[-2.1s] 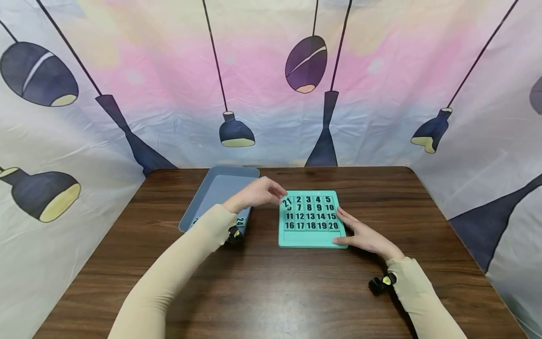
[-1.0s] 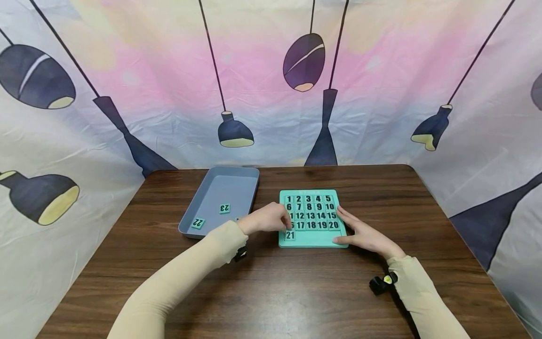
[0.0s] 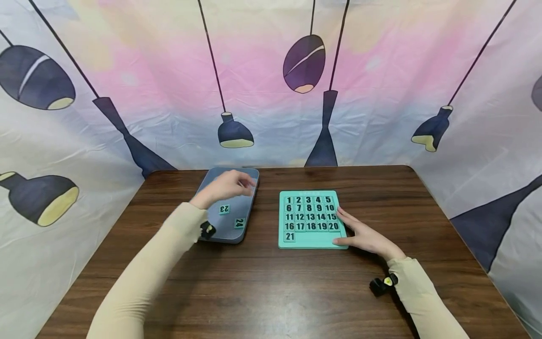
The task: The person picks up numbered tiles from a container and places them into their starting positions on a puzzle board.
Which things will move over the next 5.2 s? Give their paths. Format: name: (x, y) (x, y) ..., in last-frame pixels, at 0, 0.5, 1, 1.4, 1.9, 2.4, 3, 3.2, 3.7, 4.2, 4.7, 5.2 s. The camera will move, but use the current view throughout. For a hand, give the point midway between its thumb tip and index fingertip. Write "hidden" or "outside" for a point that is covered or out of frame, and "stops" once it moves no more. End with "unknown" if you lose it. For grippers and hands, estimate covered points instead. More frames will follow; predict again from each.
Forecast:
mint tile numbered 22: (197, 224) (197, 224) (198, 224) (213, 216) (237, 206) (231, 208) (232, 201) (231, 199) (234, 201) (234, 197) (260, 190) (298, 209)
left hand: (247, 191) (198, 209) (193, 222) (207, 213) (230, 209) (223, 208) (225, 200) (224, 198) (224, 202) (224, 196) (251, 189) (288, 207)

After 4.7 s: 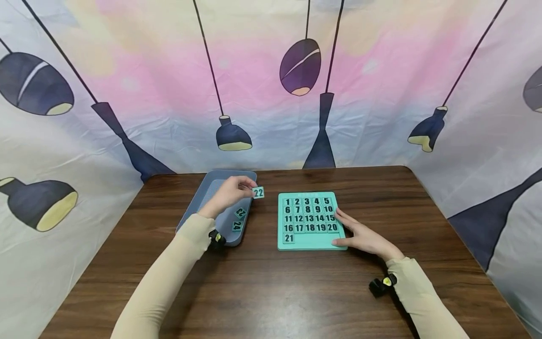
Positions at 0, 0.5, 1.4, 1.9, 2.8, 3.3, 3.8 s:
mint tile numbered 22: (258, 192) (296, 211) (300, 238) stops
left hand: (249, 191) (287, 209) (292, 235) (291, 237) (242, 189) (213, 192) (224, 239)

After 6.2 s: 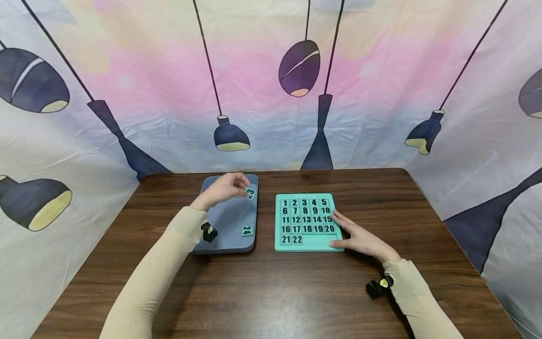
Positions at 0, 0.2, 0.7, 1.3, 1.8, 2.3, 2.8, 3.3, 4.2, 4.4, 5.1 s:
mint tile numbered 23: (250, 193) (257, 187) (291, 198) (310, 231) (308, 238) stops
left hand: (242, 191) (251, 184) (285, 194) (308, 225) (308, 235) (305, 238) (304, 231) (273, 198) (241, 233) stops

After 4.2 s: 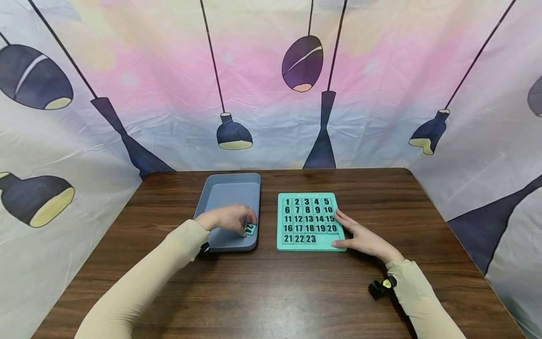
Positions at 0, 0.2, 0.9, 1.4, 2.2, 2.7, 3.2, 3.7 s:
mint tile numbered 24: (250, 229) (250, 228) (248, 226) (242, 222) (280, 190) (319, 219) (322, 233) (322, 238)
left hand: (243, 231) (243, 232) (242, 229) (235, 223) (274, 190) (310, 217) (316, 232) (316, 238)

